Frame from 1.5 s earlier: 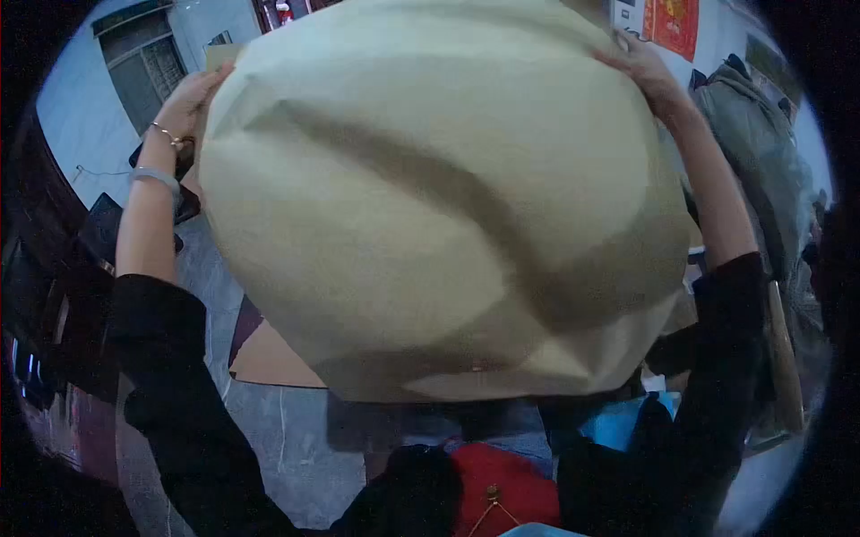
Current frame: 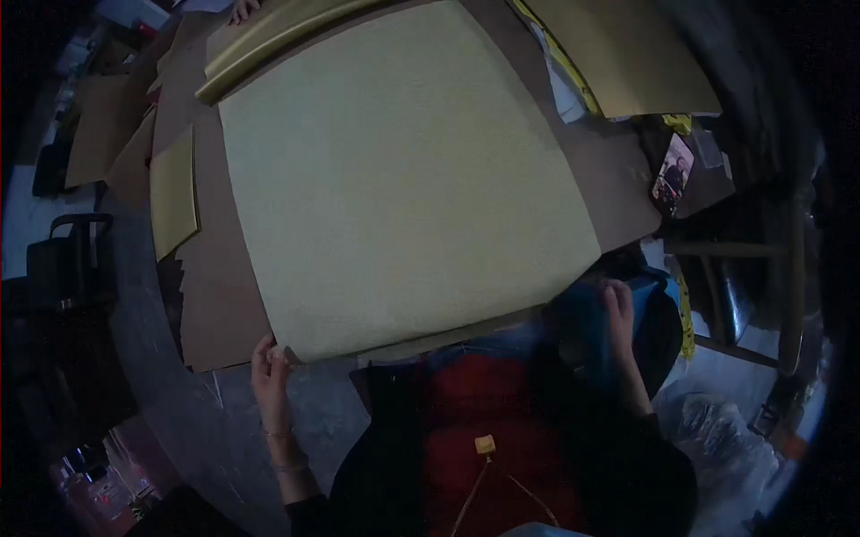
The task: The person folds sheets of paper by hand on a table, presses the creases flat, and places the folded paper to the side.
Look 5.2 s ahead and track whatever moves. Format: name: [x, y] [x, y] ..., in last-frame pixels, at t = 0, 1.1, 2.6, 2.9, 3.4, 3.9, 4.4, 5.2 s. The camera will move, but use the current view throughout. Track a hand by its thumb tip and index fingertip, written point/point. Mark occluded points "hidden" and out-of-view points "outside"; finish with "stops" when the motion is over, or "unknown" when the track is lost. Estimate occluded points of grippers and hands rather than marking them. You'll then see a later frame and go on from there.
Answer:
large gold paper sheet: [400, 181] [480, 286] [411, 149] [391, 144] [393, 144] [392, 144] [374, 147] [384, 147]
left hand: [278, 350]/[270, 336] [233, 376]/[235, 340] [241, 180]/[242, 191] [242, 182]/[238, 198] [239, 188]/[235, 197] [240, 190]/[235, 193] [246, 191]/[233, 191] [249, 193]/[235, 185]
right hand: [608, 290]/[604, 281] [665, 278]/[647, 243] [524, 74]/[530, 80] [523, 67]/[531, 73] [510, 67]/[517, 70] [509, 64]/[518, 67] stops

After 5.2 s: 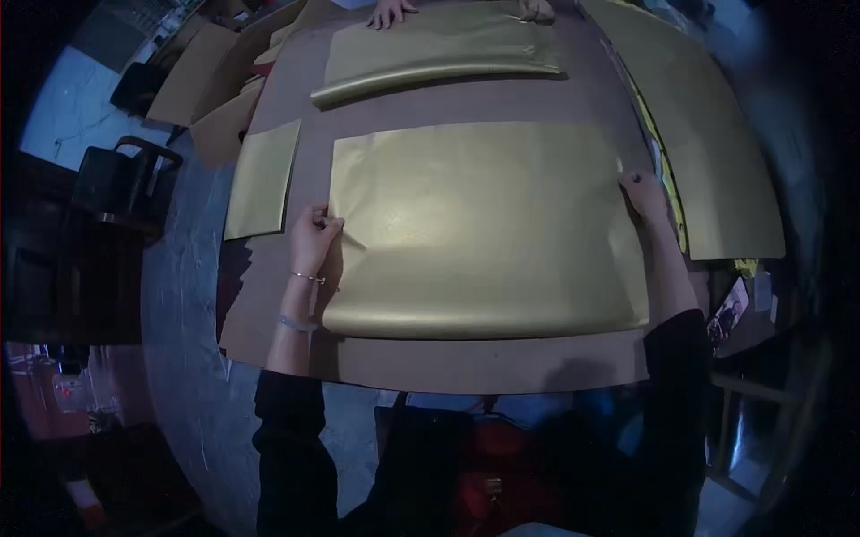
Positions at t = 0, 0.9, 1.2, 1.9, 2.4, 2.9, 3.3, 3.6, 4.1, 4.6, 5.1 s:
large gold paper sheet: [484, 226] [494, 224] [499, 227] [488, 238] [469, 225] [468, 226] [479, 227] [490, 225] [524, 230] [495, 231] [488, 222]
left hand: [338, 222]/[325, 206] [336, 223]/[324, 201] [351, 219]/[362, 201] [388, 228]/[374, 192] [392, 229]/[376, 189] [462, 195]/[445, 166] [374, 164]/[355, 142] [369, 162]/[361, 136] unknown
right hand: [619, 175]/[628, 180] [623, 176]/[627, 179] [619, 178]/[625, 179] [505, 162]/[510, 147] [558, 163]/[562, 142] [593, 160]/[598, 139] [591, 160]/[596, 140] [597, 160]/[604, 142] [474, 210]/[484, 176] [593, 232]/[603, 206] [606, 229]/[612, 200]

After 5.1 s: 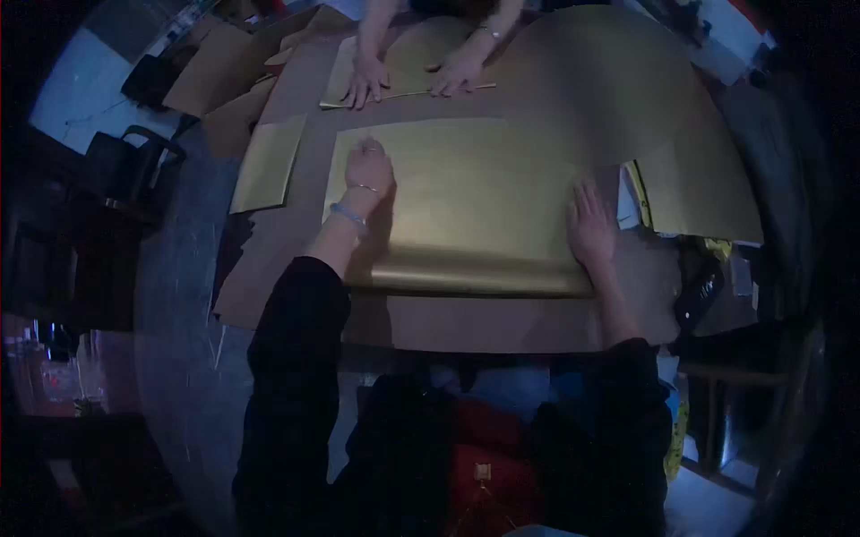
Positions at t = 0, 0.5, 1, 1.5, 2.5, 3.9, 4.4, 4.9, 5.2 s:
large gold paper sheet: [470, 201] [452, 209] [448, 212] [454, 209] [465, 206] [469, 211] [455, 213] [445, 213] [455, 210]
left hand: [389, 169]/[376, 148] [511, 253]/[487, 222] [477, 256]/[468, 225] [431, 250]/[414, 218] [409, 241]/[385, 216] [414, 243]/[398, 213] [486, 325]/[465, 281] [346, 308]/[313, 287] [397, 321]/[376, 289]
right hand: [575, 208]/[580, 185] [572, 206]/[580, 183] [573, 205]/[581, 181] [575, 206]/[582, 184] [466, 220]/[476, 189] [584, 264]/[593, 236] stops

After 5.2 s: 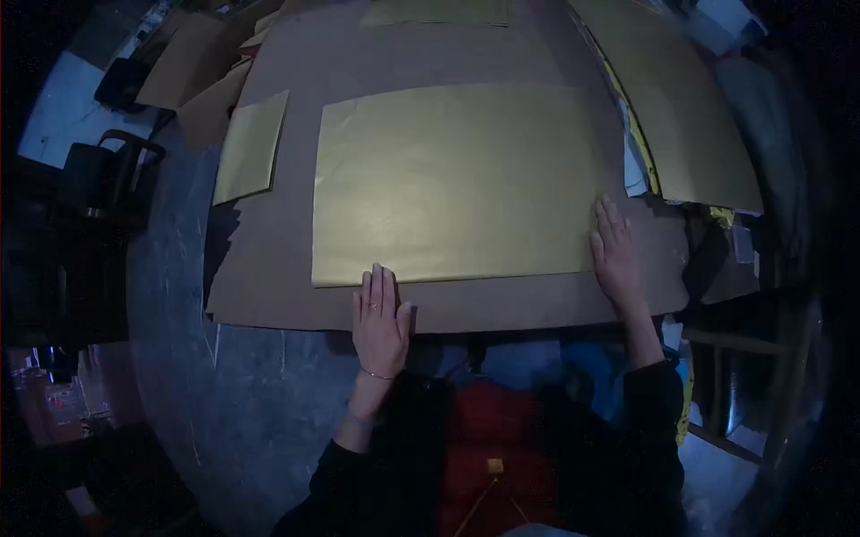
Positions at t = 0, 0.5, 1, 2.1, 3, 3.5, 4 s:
large gold paper sheet: [464, 181] [465, 179] [465, 180] [471, 190] [459, 183] [481, 187] [473, 184]
left hand: [408, 304]/[383, 271] [411, 305]/[402, 274] unknown
right hand: [596, 234]/[601, 204] [597, 235]/[602, 205] [599, 235]/[603, 206] [474, 325]/[482, 278] [595, 288]/[611, 259] [641, 270]/[640, 264] [619, 253]/[630, 262]

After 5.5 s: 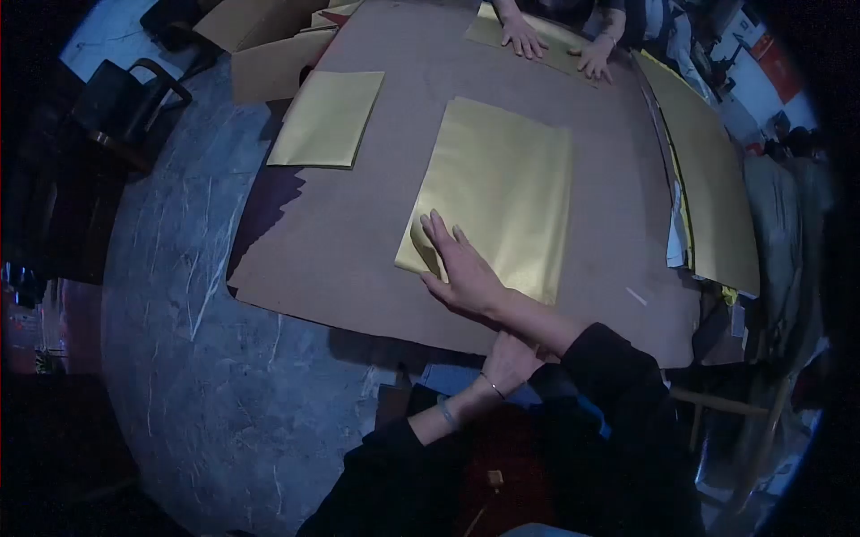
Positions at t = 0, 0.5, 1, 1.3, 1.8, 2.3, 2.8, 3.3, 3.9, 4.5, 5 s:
left hand: [553, 357]/[543, 332] [551, 355]/[547, 340] [544, 354]/[539, 349] [546, 353]/[542, 346] [541, 356]/[538, 341] [411, 287]/[404, 263] [413, 288]/[408, 263] [416, 286]/[413, 263] [435, 272]/[432, 249] stops
right hand: [426, 274]/[433, 216] [438, 271]/[403, 246] [431, 271]/[396, 248] [427, 271]/[395, 251] [412, 284]/[394, 254] [416, 278]/[402, 232] [508, 240]/[504, 211] [525, 240]/[527, 212] stops

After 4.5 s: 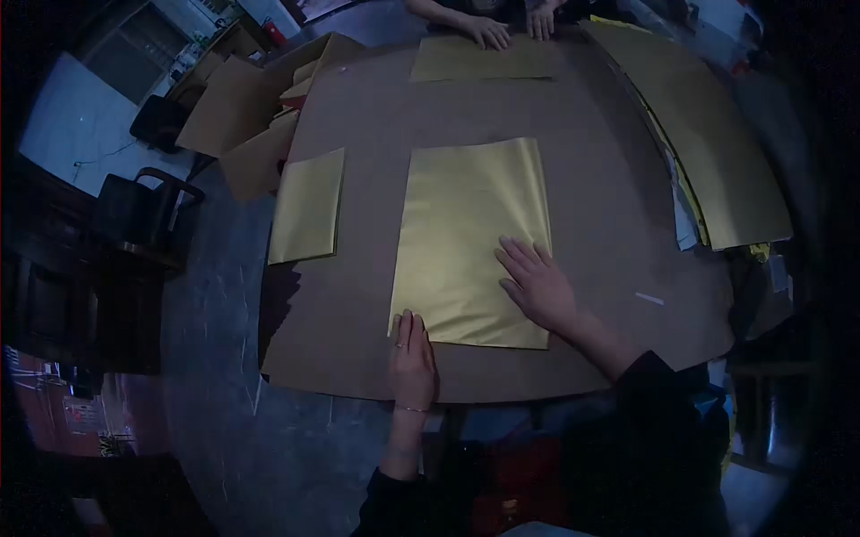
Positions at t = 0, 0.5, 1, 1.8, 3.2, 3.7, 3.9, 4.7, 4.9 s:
left hand: [423, 336]/[418, 317] [423, 336]/[417, 319] [475, 335]/[419, 314] [481, 337]/[416, 312] [467, 333]/[394, 315] [487, 343]/[455, 304] [494, 343]/[455, 304] stops
right hand: [503, 282]/[501, 251] [504, 281]/[500, 251] [505, 280]/[502, 247] [533, 169]/[534, 147] [547, 338]/[551, 290] [498, 376]/[488, 330] [528, 348]/[513, 305] [559, 299]/[543, 265] [559, 384]/[541, 353]

